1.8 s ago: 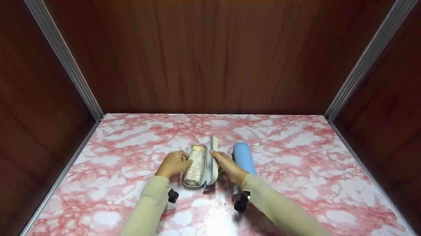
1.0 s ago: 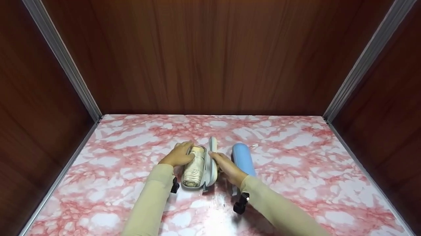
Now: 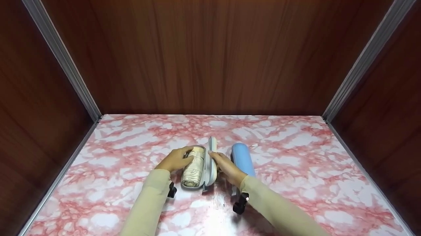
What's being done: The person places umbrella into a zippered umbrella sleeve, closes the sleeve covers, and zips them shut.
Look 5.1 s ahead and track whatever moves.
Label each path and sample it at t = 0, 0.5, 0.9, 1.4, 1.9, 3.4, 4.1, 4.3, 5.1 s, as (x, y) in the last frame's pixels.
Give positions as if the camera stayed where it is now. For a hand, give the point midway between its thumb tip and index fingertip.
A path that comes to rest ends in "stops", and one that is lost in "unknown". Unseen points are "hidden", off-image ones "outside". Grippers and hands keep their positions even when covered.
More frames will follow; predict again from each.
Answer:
left hand: (198, 149) (193, 157) (191, 163) (191, 164) (191, 164) (191, 158) (193, 156) (193, 157) (194, 160)
right hand: (213, 152) (213, 150) (213, 151) (211, 151) (208, 152) (203, 159) (203, 160) (203, 161) (211, 152)

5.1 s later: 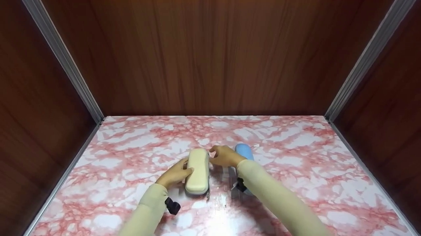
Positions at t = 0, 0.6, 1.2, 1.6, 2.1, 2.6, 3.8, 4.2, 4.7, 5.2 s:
right hand: (213, 153) (214, 156) (215, 152) (214, 148) (211, 145) (210, 145) (207, 143) (207, 144) (204, 143) (201, 142)

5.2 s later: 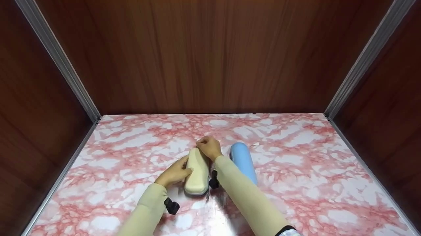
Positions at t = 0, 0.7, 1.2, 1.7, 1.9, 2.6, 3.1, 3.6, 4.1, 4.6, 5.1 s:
left hand: (196, 159) (196, 158) (195, 159) (196, 159) (195, 159) (195, 159) (196, 159) (197, 148) (202, 144) (201, 144) (198, 145)
right hand: (201, 142) (199, 141) (199, 142) (206, 150) (205, 153) (204, 158) stops

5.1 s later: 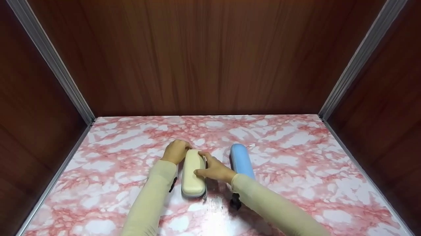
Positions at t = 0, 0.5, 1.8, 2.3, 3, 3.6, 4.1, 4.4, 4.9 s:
left hand: (194, 146) (191, 147) (187, 152) (187, 151) (187, 155) stops

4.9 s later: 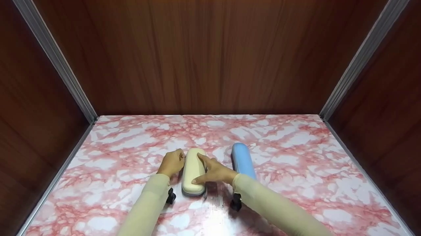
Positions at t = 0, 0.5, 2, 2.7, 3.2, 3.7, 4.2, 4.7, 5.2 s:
left hand: (188, 156) (187, 158) (187, 161) (186, 165) (185, 168) (185, 170) (185, 172) (185, 175) (185, 179)

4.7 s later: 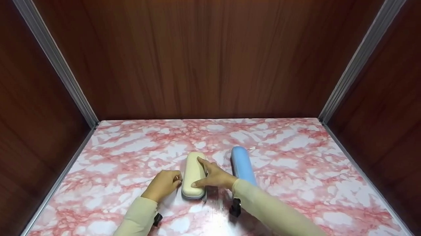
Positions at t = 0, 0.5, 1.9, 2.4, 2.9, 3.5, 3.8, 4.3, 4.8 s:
left hand: (185, 179) (184, 182) (182, 191) (182, 192) (183, 194) (182, 193) (183, 192) (183, 194) (184, 197)

